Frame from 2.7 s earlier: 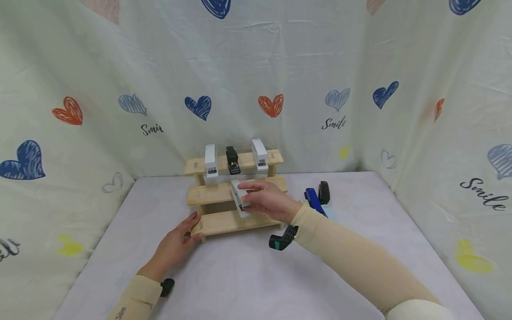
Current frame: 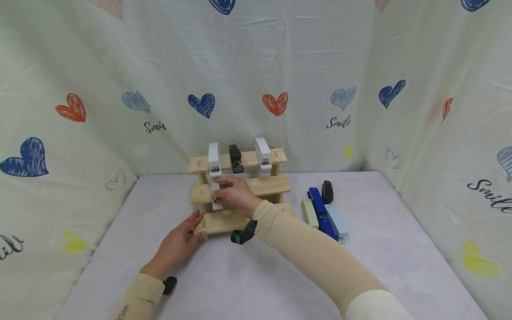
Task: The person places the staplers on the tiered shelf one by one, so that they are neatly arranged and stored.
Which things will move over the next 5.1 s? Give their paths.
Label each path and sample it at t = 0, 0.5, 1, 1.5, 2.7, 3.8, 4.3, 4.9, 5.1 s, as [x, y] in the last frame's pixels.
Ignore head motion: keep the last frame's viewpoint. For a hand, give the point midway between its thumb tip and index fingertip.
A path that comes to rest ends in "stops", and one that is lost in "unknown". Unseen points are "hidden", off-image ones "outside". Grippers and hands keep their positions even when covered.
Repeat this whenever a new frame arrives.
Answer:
right hand: [208, 188] [209, 187] [244, 189] [318, 194] [336, 221] stops

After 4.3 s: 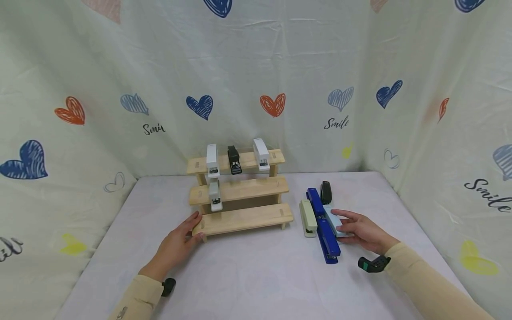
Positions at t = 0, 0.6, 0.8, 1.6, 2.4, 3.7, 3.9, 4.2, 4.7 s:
light blue stapler: [334, 222] [334, 222] [334, 222] [336, 221] [345, 211] [256, 195] [250, 194] [247, 192] [246, 193]
right hand: [334, 221] [335, 221] [335, 221] [339, 220] [346, 207] [254, 191] [247, 190] [243, 188] [242, 188]

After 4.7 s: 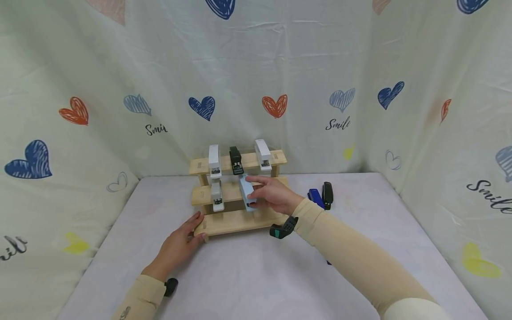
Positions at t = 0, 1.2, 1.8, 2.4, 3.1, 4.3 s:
right hand: [243, 188] [239, 186] [238, 186] [253, 183] [328, 204] [329, 233]

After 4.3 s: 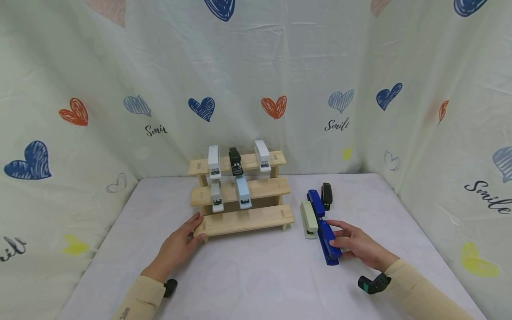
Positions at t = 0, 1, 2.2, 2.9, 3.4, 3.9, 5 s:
dark blue stapler: [329, 242] [328, 242] [329, 243] [335, 239] [333, 228] [310, 212] [273, 192]
right hand: [328, 234] [328, 236] [329, 236] [336, 231] [332, 220] [311, 207] [271, 184]

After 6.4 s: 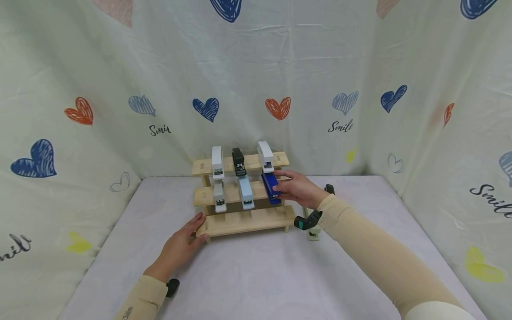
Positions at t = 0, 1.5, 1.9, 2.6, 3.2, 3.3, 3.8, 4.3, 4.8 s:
right hand: [271, 181] [291, 183] [313, 191] [338, 195] [332, 195] [331, 195] [331, 195] [332, 196] [336, 195]

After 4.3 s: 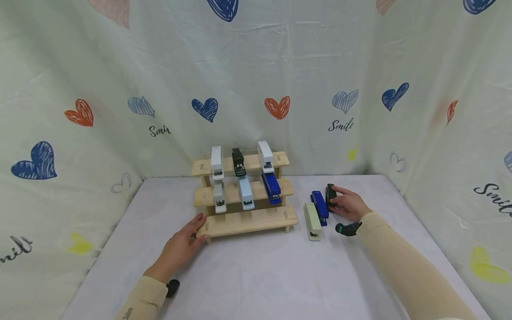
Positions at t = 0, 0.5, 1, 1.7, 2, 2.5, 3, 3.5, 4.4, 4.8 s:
black stapler: [330, 197] [334, 197] [340, 196] [330, 199] [324, 206] [307, 216] [288, 225] [259, 233] [232, 229] [227, 229]
right hand: [333, 195] [337, 195] [343, 194] [334, 197] [327, 202] [309, 213] [289, 224] [259, 234] [228, 229] [222, 226]

